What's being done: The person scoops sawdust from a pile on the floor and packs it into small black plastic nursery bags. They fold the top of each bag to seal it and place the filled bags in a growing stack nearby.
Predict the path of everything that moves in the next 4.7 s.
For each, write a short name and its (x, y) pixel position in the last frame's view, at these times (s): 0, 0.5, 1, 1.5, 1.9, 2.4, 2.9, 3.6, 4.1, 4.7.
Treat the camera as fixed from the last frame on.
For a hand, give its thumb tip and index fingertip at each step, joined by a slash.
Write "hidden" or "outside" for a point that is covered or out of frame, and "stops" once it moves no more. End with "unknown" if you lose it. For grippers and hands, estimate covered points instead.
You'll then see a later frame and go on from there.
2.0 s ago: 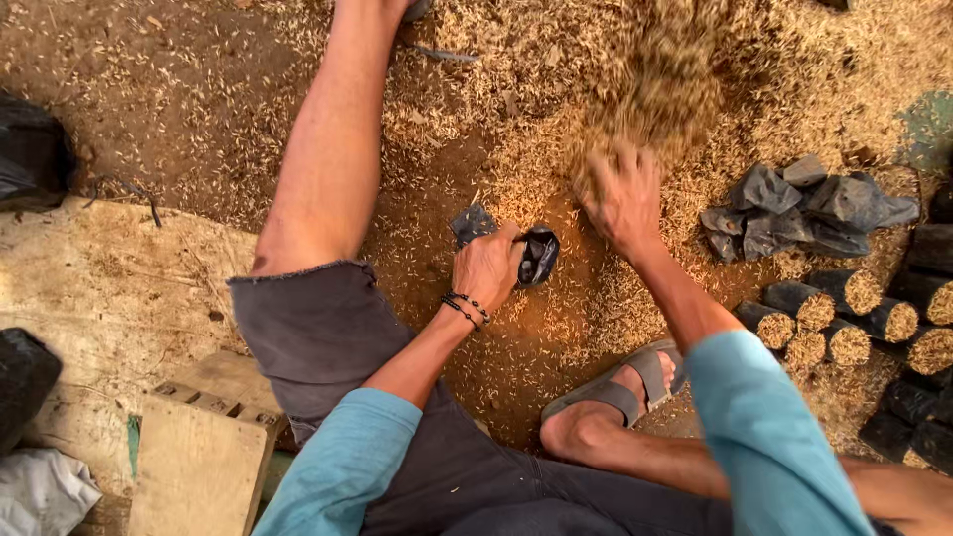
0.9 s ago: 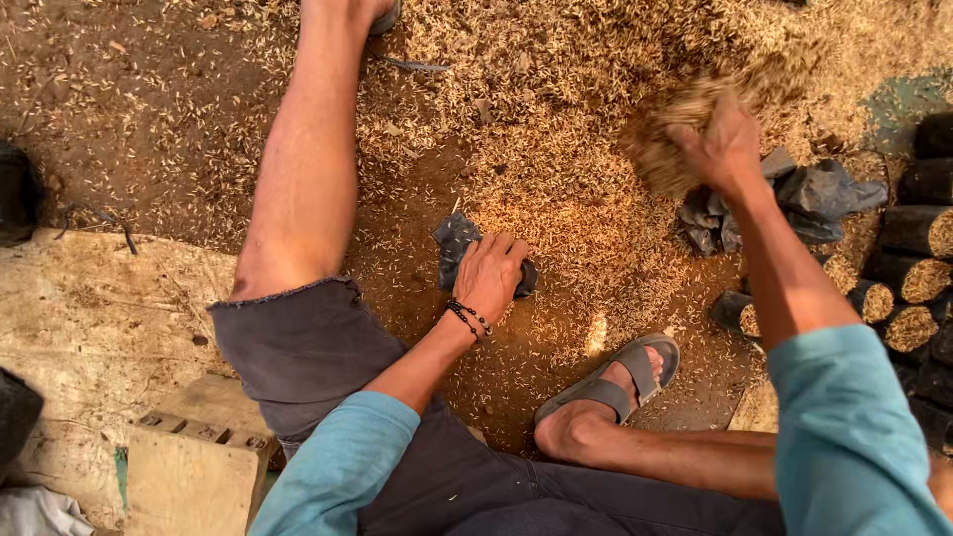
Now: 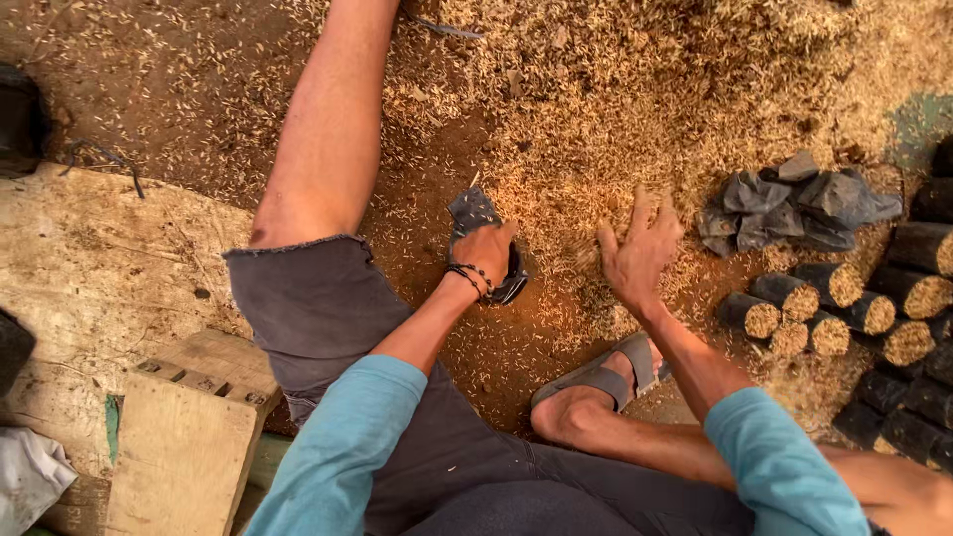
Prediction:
black plastic nursery bag: (508, 277) (490, 225) (513, 247) (524, 299) (534, 277) (532, 245) (504, 188) (548, 222) (553, 230) (553, 236)
left hand: (498, 246)/(503, 234) (478, 217)/(467, 197) (515, 238)/(503, 219) (521, 284)/(521, 269) (525, 268)/(528, 248) (518, 241)/(522, 221) (487, 173)/(491, 159) (535, 217)/(529, 203) (540, 215)/(535, 210) (533, 220)/(535, 208)
right hand: (607, 212)/(647, 174) (525, 325)/(499, 293) (588, 114)/(599, 72) (470, 163)/(452, 117) (604, 56)/(599, 41) (619, 169)/(632, 110) (559, 217)/(570, 168) (618, 163)/(615, 141) (594, 213)/(586, 201) (582, 223)/(558, 217)

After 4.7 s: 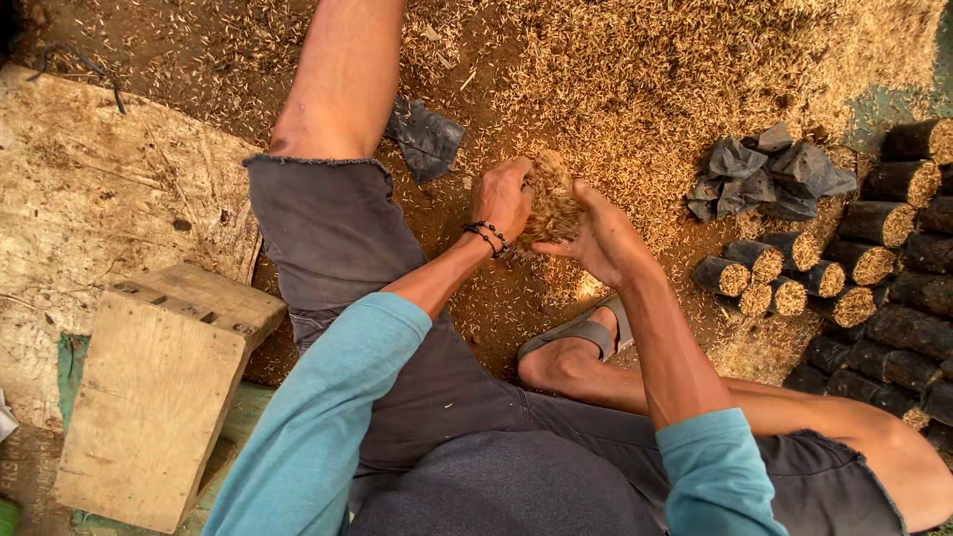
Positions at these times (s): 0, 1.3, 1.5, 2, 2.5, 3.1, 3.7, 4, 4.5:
black plastic nursery bag: (542, 205) (508, 147) (519, 193) (537, 191) (537, 194) (531, 190) (543, 196) (542, 198) (536, 203)
left hand: (524, 189)/(526, 177) (488, 135)/(490, 127) (499, 161)/(507, 170) (517, 187)/(511, 177) (517, 182)/(513, 175) (510, 178)/(503, 172) (522, 181)/(514, 174) (527, 179)/(517, 173) (512, 210)/(503, 206)
right hand: (577, 185)/(551, 183) (472, 274)/(461, 240) (543, 197)/(546, 159) (591, 185)/(597, 167) (557, 179)/(555, 160) (553, 192)/(526, 172) (579, 220)/(584, 200) (560, 210)/(567, 178) (575, 188)/(569, 178)

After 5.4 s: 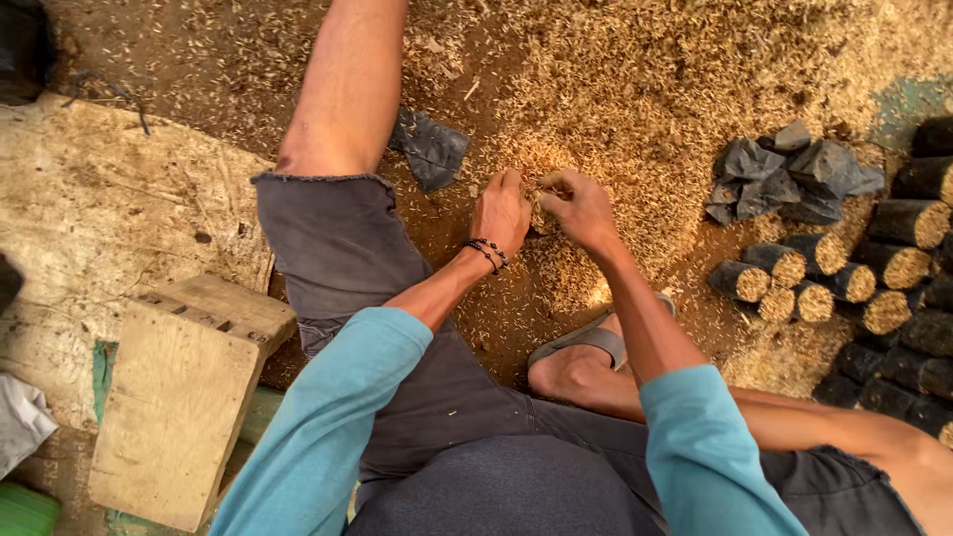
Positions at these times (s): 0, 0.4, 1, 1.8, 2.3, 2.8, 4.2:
black plastic nursery bag: (539, 208) (537, 220) (532, 210) (529, 216) (527, 216) (527, 218) (519, 218)
left hand: (520, 198)/(514, 188) (526, 196)/(529, 195) (518, 197)/(513, 181) (517, 192)/(510, 189) (511, 202)/(506, 192) (513, 196)/(514, 195) (499, 201)/(502, 189)

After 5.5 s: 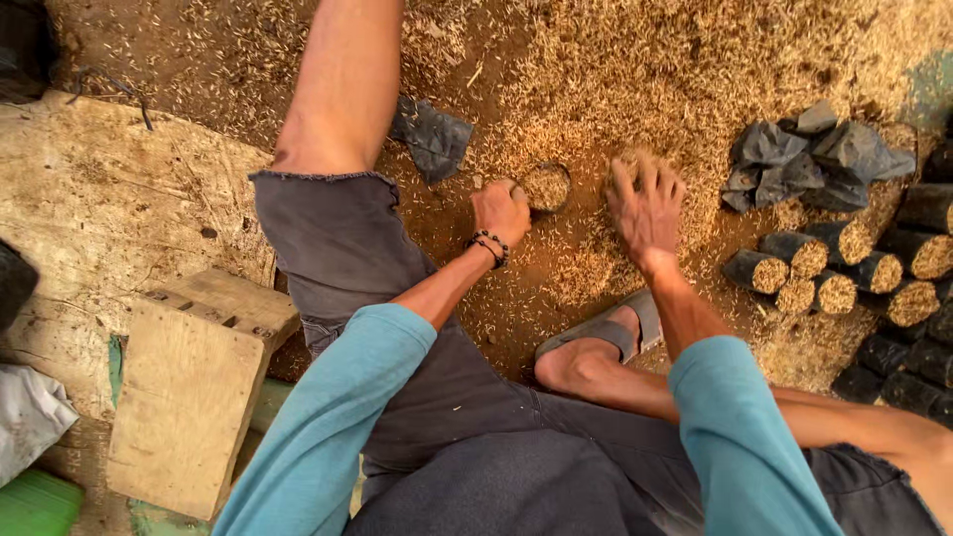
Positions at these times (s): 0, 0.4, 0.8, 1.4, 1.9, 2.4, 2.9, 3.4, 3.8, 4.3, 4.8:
black plastic nursery bag: (545, 188) (560, 196) (561, 199) (559, 194) (551, 213) (533, 199) (556, 205) (555, 203) (542, 205) (553, 205) (544, 199)
left hand: (517, 188)/(519, 206) (549, 180)/(549, 165) (546, 185)/(535, 178) (535, 191)/(545, 161) (541, 200)/(543, 196) (521, 176)/(523, 167) (535, 195)/(534, 190) (540, 185)/(535, 185) (532, 175)/(526, 175) (529, 181)/(520, 191) (507, 156)/(504, 152)
right hand: (611, 184)/(616, 162) (628, 161)/(629, 164) (637, 156)/(615, 163) (568, 205)/(584, 173) (542, 237)/(576, 196) (530, 224)/(549, 176) (560, 227)/(597, 185) (573, 213)/(610, 183) (538, 229)/(555, 185) (578, 208)/(588, 212) (539, 222)/(535, 176)

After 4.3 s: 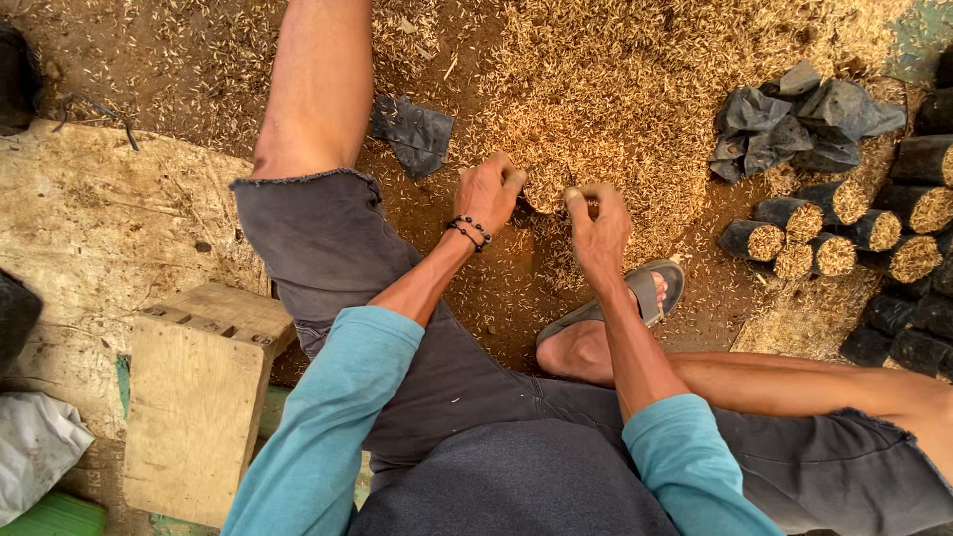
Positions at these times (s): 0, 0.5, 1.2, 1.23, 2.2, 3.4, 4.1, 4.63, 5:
black plastic nursery bag: (543, 194) (534, 188) (556, 182) (555, 183) (557, 190) (785, 159) (838, 280) (826, 276) (825, 280)
left hand: (518, 172)/(510, 182) (493, 148)/(490, 145) (550, 168)/(538, 142) (551, 172)/(536, 142) (556, 201)/(525, 135) (515, 171)/(501, 143) (435, 178)/(425, 156) (427, 194)/(422, 170) (434, 201)/(428, 173)
right hand: (569, 194)/(580, 198) (531, 211)/(523, 166) (564, 188)/(578, 151) (561, 187)/(576, 151) (572, 177)/(567, 171) (748, 187)/(786, 125) (797, 276)/(851, 267) (791, 271)/(862, 267) (785, 280)/(858, 285)

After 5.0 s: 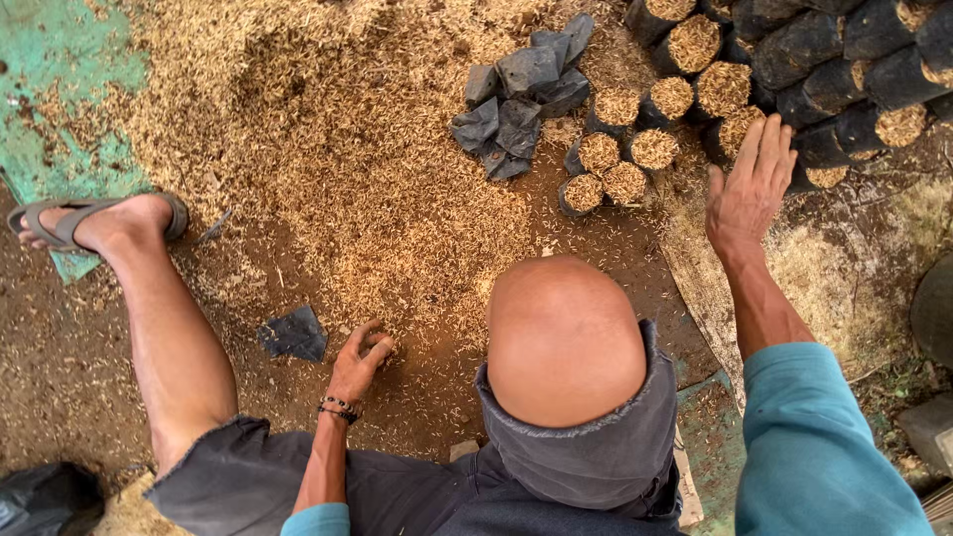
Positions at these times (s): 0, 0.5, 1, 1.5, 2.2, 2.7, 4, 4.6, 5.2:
black plastic nursery bag: (293, 333) (293, 333) (300, 331) (288, 335) (321, 325) (302, 328) (357, 335) (359, 318) (383, 320)
black plastic nursery bag: hidden hidden hidden hidden hidden (303, 402) (220, 482) stops
left hand: (388, 340)/(376, 320) (311, 339)/(304, 338) (329, 308)/(298, 317) (343, 290)/(327, 300) (374, 287)/(384, 280) (345, 296)/(355, 288) (402, 285)/(412, 288) (400, 294)/(395, 288) (414, 295)/(409, 287)
right hand: (710, 159)/(767, 114) (719, 136)/(733, 94) (687, 5)/outside (438, 230)/(431, 217) (398, 310)/(401, 256) (422, 323)/(418, 309) (419, 286)/(425, 288) (433, 276)/(435, 269) (454, 270)/(431, 265)

